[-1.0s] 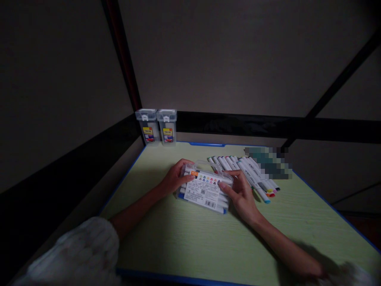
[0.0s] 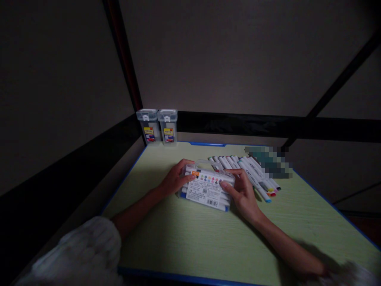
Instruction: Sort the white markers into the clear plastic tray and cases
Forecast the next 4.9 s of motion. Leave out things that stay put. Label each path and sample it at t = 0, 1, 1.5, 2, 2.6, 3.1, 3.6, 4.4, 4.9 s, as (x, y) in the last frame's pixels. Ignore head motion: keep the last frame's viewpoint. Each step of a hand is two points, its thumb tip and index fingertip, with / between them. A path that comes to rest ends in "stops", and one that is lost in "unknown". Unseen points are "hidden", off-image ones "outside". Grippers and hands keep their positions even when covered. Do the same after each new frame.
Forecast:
left hand: (195, 177)/(194, 166) (195, 177)/(194, 167) (195, 177)/(194, 167) (195, 178)/(194, 166) (195, 178)/(195, 166) (194, 178)/(194, 166) (194, 177)/(194, 166) (194, 177)/(193, 163) (186, 185)/(178, 168)

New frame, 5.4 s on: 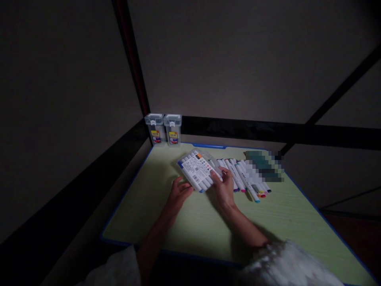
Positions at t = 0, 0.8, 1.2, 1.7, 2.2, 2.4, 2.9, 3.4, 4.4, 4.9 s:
flat clear case of white markers: (197, 181) (183, 170) (176, 174) (173, 174) (164, 166) (161, 165) (160, 162) (156, 162) stops
left hand: (192, 188)/(183, 178) (189, 181)/(181, 170) (171, 178)/(172, 173) (161, 169)/(166, 169) (151, 162)/(150, 163) (149, 160)/(149, 161) (147, 162)/(146, 161) (145, 163)/(140, 161) (155, 128)/(149, 114) (155, 129)/(153, 118)

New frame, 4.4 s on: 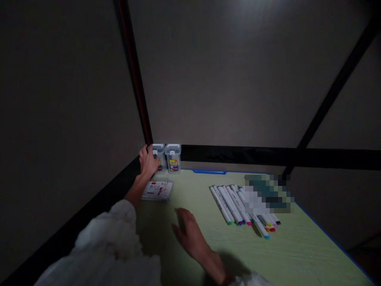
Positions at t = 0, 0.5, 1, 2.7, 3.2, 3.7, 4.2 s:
tall clear plastic lidded case: (157, 158) (158, 158) (156, 160) (179, 182) (192, 190) (202, 196) (205, 198)
left hand: (157, 158)/(152, 146) (158, 158)/(156, 148) (161, 156)/(153, 151) (184, 195)/(168, 175) (198, 203)/(185, 187) (203, 214)/(196, 203) (203, 220)/(208, 219)
right hand: (177, 227)/(175, 210) (180, 229)/(174, 213) (180, 231)/(173, 216) outside (214, 200)/(210, 197) (219, 193)/(211, 188) (223, 195)/(214, 190)

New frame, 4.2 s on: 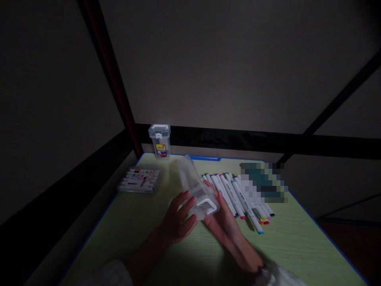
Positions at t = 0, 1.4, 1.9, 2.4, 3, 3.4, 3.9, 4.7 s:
tall clear plastic lidded case: (196, 189) (195, 187) (184, 181) (187, 184) (189, 187) (191, 190) stops
left hand: (193, 217)/(198, 221) (186, 198)/(193, 192) (178, 185)/(186, 181) (180, 187)/(186, 182) (181, 184)/(194, 186) (182, 186)/(195, 189) stops
right hand: (219, 191)/(207, 183) (211, 199)/(197, 194) (210, 195)/(207, 191) (208, 202)/(205, 184) (201, 204)/(195, 195) (195, 212)/(193, 205) (193, 217)/(192, 209) (195, 218)/(192, 210)

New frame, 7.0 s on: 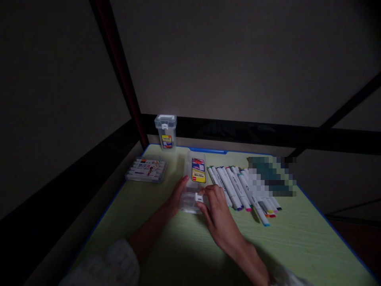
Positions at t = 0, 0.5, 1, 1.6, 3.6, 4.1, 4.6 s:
right hand: (199, 202)/(197, 197) (200, 202)/(197, 198) (200, 202)/(197, 198) (200, 202)/(196, 197) (198, 199)/(195, 195) (208, 197)/(199, 198) (208, 190)/(204, 190)

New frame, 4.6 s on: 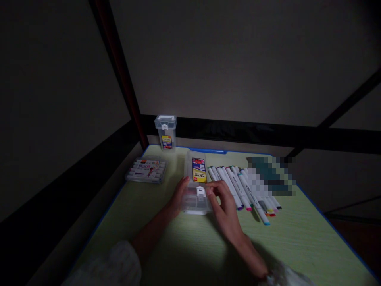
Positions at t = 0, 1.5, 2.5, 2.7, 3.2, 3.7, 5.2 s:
tall clear plastic lidded case: (197, 182) (189, 180) (189, 183) (189, 183) (188, 184) (189, 183) (190, 178)
left hand: (190, 177)/(201, 180) (178, 173)/(199, 181) (178, 170)/(196, 175) (178, 170)/(196, 174) (177, 169)/(196, 176) (179, 169)/(195, 176) (178, 169)/(185, 170)
right hand: (209, 190)/(205, 189) (197, 199)/(201, 184) (192, 220)/(200, 184) (192, 221)/(200, 184) (192, 224)/(201, 182) (192, 221)/(201, 183) (196, 217)/(204, 180)

